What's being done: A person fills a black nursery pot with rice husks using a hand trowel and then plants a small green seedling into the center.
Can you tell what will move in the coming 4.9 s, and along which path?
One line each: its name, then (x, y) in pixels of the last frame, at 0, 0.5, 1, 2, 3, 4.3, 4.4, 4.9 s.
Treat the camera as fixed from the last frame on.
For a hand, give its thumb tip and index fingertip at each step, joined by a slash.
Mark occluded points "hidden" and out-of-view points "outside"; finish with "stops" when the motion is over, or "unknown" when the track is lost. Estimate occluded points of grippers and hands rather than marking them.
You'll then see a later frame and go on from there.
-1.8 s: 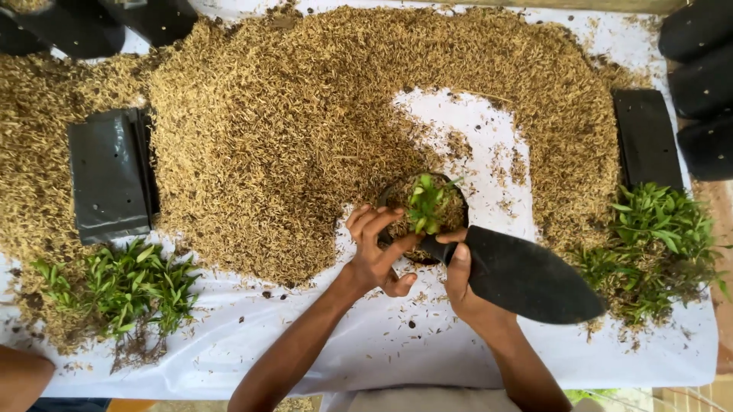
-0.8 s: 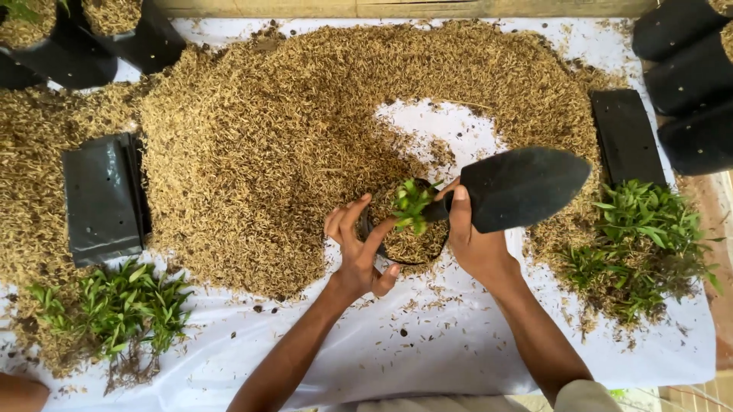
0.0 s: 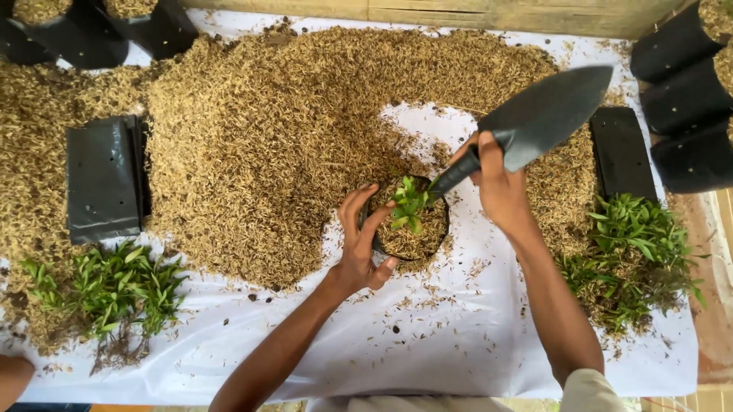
black hand trowel: (529, 124) (468, 102) (439, 119) (481, 194) (433, 239) (414, 177) (415, 185) (466, 206)
black nursery pot with seedling: (409, 220) (402, 221) (400, 221) (403, 218) (398, 215) (393, 220) (394, 223) (404, 218)
left hand: (399, 258)/(400, 209) (400, 265)/(370, 188) (413, 270)/(366, 184) (421, 265)/(372, 181) stops
right hand: (482, 135)/(456, 159) (428, 133)/(411, 142) (396, 156)/(383, 158) (415, 204)/(402, 215) (389, 236)/(387, 251) (371, 191)/(372, 184) (367, 193)/(374, 189) (412, 210)/(407, 221)

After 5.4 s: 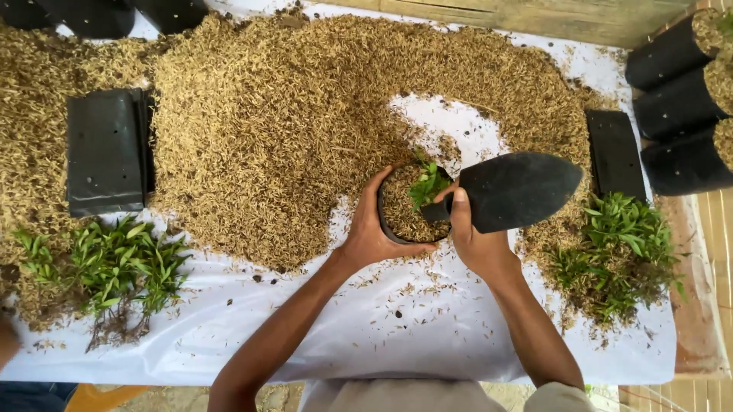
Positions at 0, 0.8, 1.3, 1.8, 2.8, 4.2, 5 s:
black hand trowel: (504, 193) (532, 223) (551, 221) (578, 183) (530, 111) (474, 17) (490, 101)
left hand: (432, 248)/(391, 167) (430, 248)/(389, 170) (430, 248)/(387, 170) (432, 249)/(398, 183) (421, 245)/(408, 189) (405, 225)/(388, 167) (400, 230)/(382, 171)
right hand: (460, 189)/(435, 204) (468, 213)/(436, 216) (483, 210)/(453, 217) (523, 174)/(479, 190) (483, 122)/(448, 145) (493, 41)/(496, 22) (499, 129)/(511, 116)

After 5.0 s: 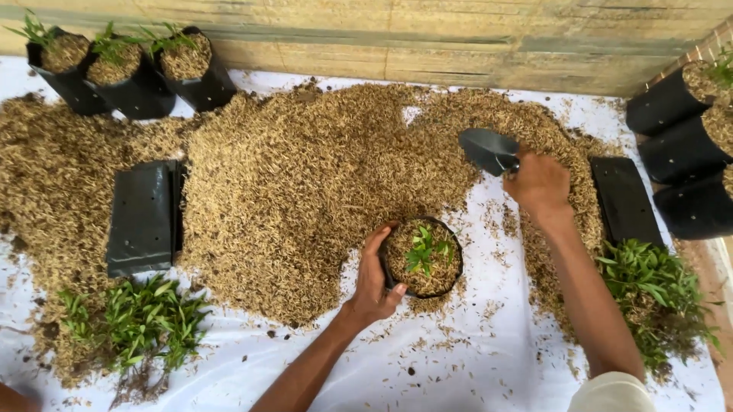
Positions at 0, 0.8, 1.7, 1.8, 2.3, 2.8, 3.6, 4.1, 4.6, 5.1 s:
black hand trowel: (497, 156) (443, 184) (470, 222) (470, 223) (473, 217) (466, 211) (460, 202) (458, 216) (504, 200) (479, 200)
left hand: (410, 285)/(392, 229) (438, 297)/(391, 228) (441, 296)/(397, 230) (441, 297)/(397, 231) (439, 294)/(395, 229) (435, 291)/(391, 225) (434, 285)/(391, 225) (434, 290)/(407, 233) (433, 288)/(403, 232) (437, 289)/(398, 232)
right hand: (508, 181)/(519, 169) (450, 189)/(450, 175) (503, 250)/(497, 235) (503, 253)/(497, 238) (503, 258)/(499, 242) (497, 249)/(493, 229) (498, 238)/(494, 217) (503, 245)/(496, 221) (534, 234)/(535, 213) (490, 229)/(492, 217)

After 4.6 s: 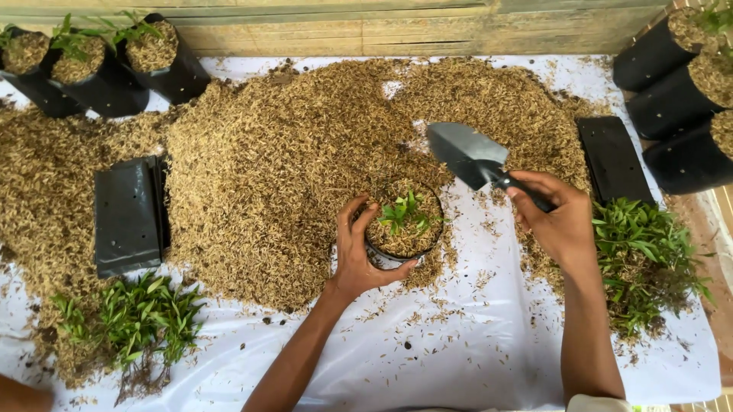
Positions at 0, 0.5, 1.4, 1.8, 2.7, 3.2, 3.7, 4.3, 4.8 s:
black hand trowel: (481, 162) (460, 167) (461, 198) (469, 191) (459, 213) (510, 188) (556, 159) (517, 177) (512, 160)
right hand: (513, 195)/(512, 173) (472, 195)/(474, 183) (505, 232)/(497, 215) (505, 234)/(499, 215) (495, 254)/(491, 233) (531, 234)/(528, 203) (471, 202)/(486, 173) (467, 176)/(457, 208) (472, 158)/(466, 187)

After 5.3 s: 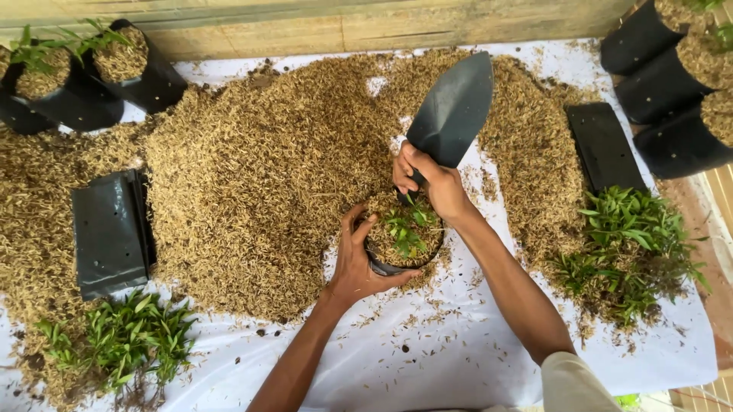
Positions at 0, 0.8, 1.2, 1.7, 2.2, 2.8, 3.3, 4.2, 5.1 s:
black hand trowel: (444, 126) (406, 122) (401, 130) (390, 166) (382, 134) (454, 133) (511, 206) (429, 193) (430, 208)
black nursery pot with seedling: (403, 233) (403, 235) (395, 235) (396, 235) (396, 230) (396, 233) (398, 232) (389, 243) (392, 241)
left hand: (416, 268)/(378, 212) (415, 270)/(381, 215) (412, 271)/(364, 212) (412, 272)/(364, 205) (413, 272)/(362, 202) (411, 273)/(361, 207) (414, 268)/(386, 237) (415, 272)/(370, 232) (411, 268)/(372, 221)
right hand: (412, 142)/(413, 172) (371, 154)/(384, 179) (368, 164)/(363, 181) (348, 180)/(359, 211) (354, 155)/(366, 184) (419, 150)/(416, 179) (462, 198)/(445, 224) (376, 212)/(380, 251) (378, 217)/(382, 245)

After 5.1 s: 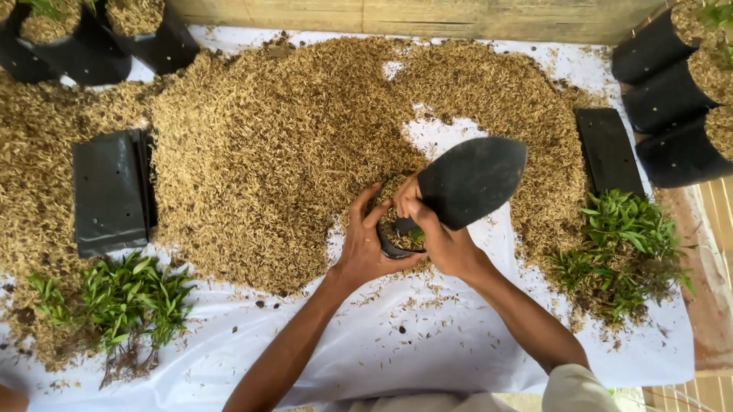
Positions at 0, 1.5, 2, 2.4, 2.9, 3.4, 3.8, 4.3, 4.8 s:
black hand trowel: (460, 187) (443, 131) (416, 138) (449, 159) (477, 195) (519, 229) (550, 223) (555, 194) (548, 139)
left hand: (422, 251)/(390, 200) (421, 253)/(378, 181) stops
right hand: (408, 191)/(406, 221) (409, 143)/(396, 175) (386, 154)/(379, 177) (396, 178)/(389, 190) (416, 198)/(408, 212) (448, 215)/(432, 237) (500, 215)/(471, 237) (509, 184)/(479, 210) (497, 141)/(466, 167)

